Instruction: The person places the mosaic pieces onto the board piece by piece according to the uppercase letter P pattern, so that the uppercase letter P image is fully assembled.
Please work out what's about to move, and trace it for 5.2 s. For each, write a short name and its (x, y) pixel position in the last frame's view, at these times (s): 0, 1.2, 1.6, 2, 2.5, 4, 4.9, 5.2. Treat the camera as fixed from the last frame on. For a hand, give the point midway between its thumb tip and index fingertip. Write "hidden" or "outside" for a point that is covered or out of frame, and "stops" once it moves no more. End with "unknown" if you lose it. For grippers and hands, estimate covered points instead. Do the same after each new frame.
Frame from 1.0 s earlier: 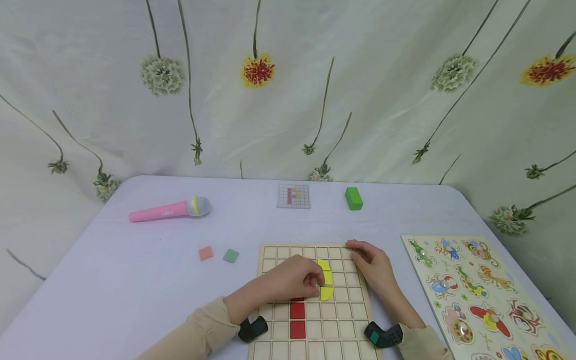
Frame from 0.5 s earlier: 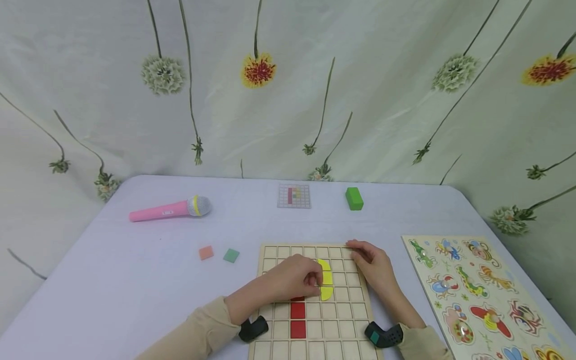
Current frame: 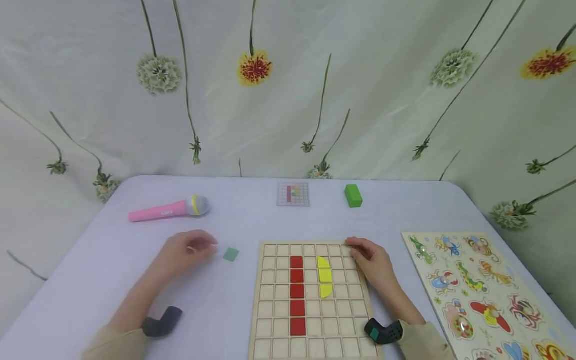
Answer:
orange square mosaic tile: hidden (216, 255) (299, 274) (312, 287) stops
green square mosaic tile: (230, 254) (230, 254) (230, 254) (230, 254) hidden (253, 257) (298, 249) (311, 259)
left hand: (208, 248) (209, 252) (287, 267) (301, 281) (262, 255) (240, 251) (286, 246) (301, 255)

